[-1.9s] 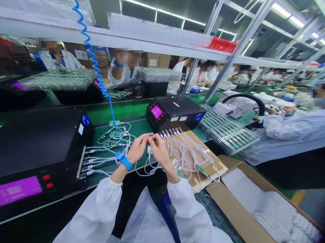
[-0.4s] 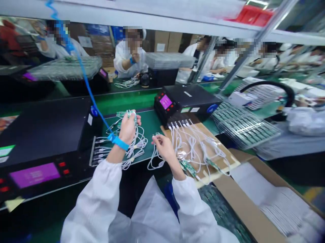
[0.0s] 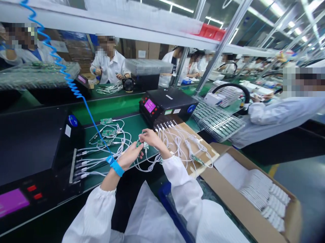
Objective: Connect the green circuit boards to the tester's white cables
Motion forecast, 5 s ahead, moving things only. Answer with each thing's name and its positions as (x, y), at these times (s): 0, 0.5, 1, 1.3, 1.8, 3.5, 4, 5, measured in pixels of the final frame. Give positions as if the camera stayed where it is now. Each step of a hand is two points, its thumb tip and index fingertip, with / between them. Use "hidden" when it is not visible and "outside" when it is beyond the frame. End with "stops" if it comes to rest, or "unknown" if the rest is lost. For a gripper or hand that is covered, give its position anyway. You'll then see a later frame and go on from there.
bunch of green circuit boards: (139, 143) (137, 144) (146, 149) (159, 152) (168, 147) (161, 151) (165, 157) (175, 147)
left hand: (146, 143)/(144, 144) (145, 141)/(142, 144) (154, 147)/(150, 147) (168, 154)/(163, 148) (173, 150)/(174, 144) (159, 140)/(162, 144) (173, 161)/(169, 154) (181, 141)/(179, 140)
right hand: (138, 135)/(139, 132) (165, 144)/(163, 141) (163, 161)/(160, 161) (167, 149)/(166, 150) (172, 145)/(172, 150) (171, 160)/(167, 145) (172, 160)/(172, 157) (185, 160)/(185, 166)

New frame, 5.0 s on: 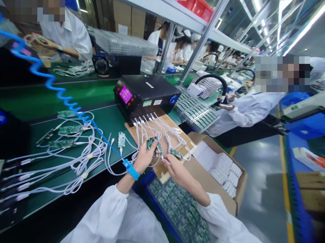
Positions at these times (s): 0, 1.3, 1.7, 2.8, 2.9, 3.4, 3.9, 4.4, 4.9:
bunch of green circuit boards: (152, 145) (170, 142) (170, 140) (153, 132) (155, 133) (160, 195) (148, 230) (192, 228) (193, 237)
left hand: (159, 139)/(157, 136) (179, 139)/(173, 137) (174, 139)/(175, 139) (154, 125)/(154, 125) (154, 126)/(155, 126) (172, 204)/(154, 172) (162, 227)/(145, 199) (150, 208)/(139, 196) (153, 208)/(143, 198)
right hand: (163, 159)/(163, 164) (176, 143)/(174, 143) (173, 139)/(173, 143) (175, 152)/(169, 143) (174, 154)/(169, 144) (165, 195)/(160, 188) unknown

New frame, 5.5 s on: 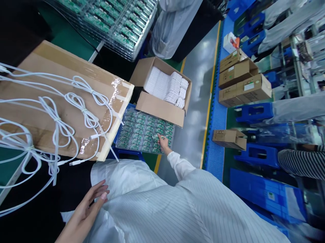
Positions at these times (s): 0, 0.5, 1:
bunch of green circuit boards: (158, 138) (154, 121) (156, 125)
right hand: (157, 133)/(159, 135) (152, 121)/(157, 118) (154, 123)/(156, 121)

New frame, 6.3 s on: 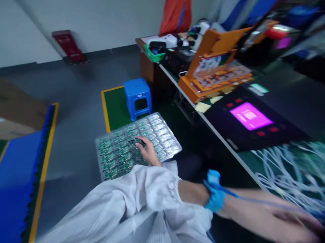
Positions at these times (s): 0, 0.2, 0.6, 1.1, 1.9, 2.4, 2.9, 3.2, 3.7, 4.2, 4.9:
bunch of green circuit boards: (137, 142) (174, 163) outside outside outside outside outside outside outside outside outside
white tester cable: hidden (302, 234) (302, 234) (302, 234) (302, 234) (303, 235) (288, 221) stops
right hand: (136, 143)/(135, 137) (200, 157)/(198, 153) outside outside outside outside (312, 227)/outside outside outside outside outside

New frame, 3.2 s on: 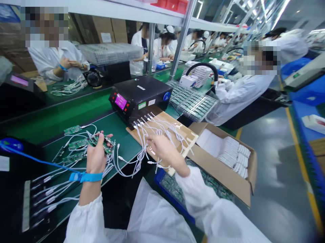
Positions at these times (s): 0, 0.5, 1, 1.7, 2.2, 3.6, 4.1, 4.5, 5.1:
bunch of green circuit boards: (101, 143) (105, 144) (107, 144) (105, 146) (107, 146) (95, 149) (86, 156) (85, 152) (88, 149)
left hand: (106, 131)/(104, 133) (110, 132)/(109, 132) (111, 133)/(111, 132) (110, 135)/(110, 134) (111, 136)/(110, 135) (101, 135)/(98, 137) (91, 143)/(91, 143) (90, 140)/(92, 141) (90, 136)/(91, 138)
right hand: (147, 143)/(143, 143) (144, 128)/(143, 132) (143, 128)/(142, 131) (145, 129)/(143, 132) (144, 129)/(144, 133) (133, 141)/(135, 145) (115, 148)/(117, 142) (115, 143)/(114, 145) (107, 152)/(106, 152)

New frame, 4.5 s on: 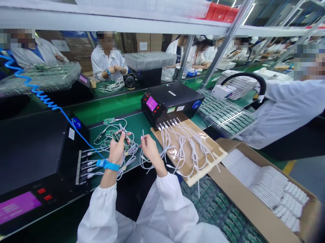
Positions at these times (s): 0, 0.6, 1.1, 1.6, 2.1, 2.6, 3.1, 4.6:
bunch of green circuit boards: (121, 139) (123, 137) (124, 136) (123, 135) (130, 138) (133, 139) (136, 142) (139, 133)
white tester cable: (144, 166) (144, 168) (145, 169) (146, 167) (144, 166) (144, 167) (142, 171) (148, 153)
left hand: (127, 130)/(125, 131) (127, 127)/(125, 129) (129, 128)/(126, 126) (130, 128)/(126, 124) (138, 135)/(137, 131) (140, 137)/(139, 133) (145, 140)/(144, 137) (141, 134)/(142, 131)
right hand: (142, 138)/(140, 139) (136, 143)/(134, 144) (136, 142)/(134, 143) (138, 138)/(136, 133) (143, 136)/(142, 134) (145, 135)/(143, 135) (145, 136)/(144, 136) (159, 168)/(150, 162)

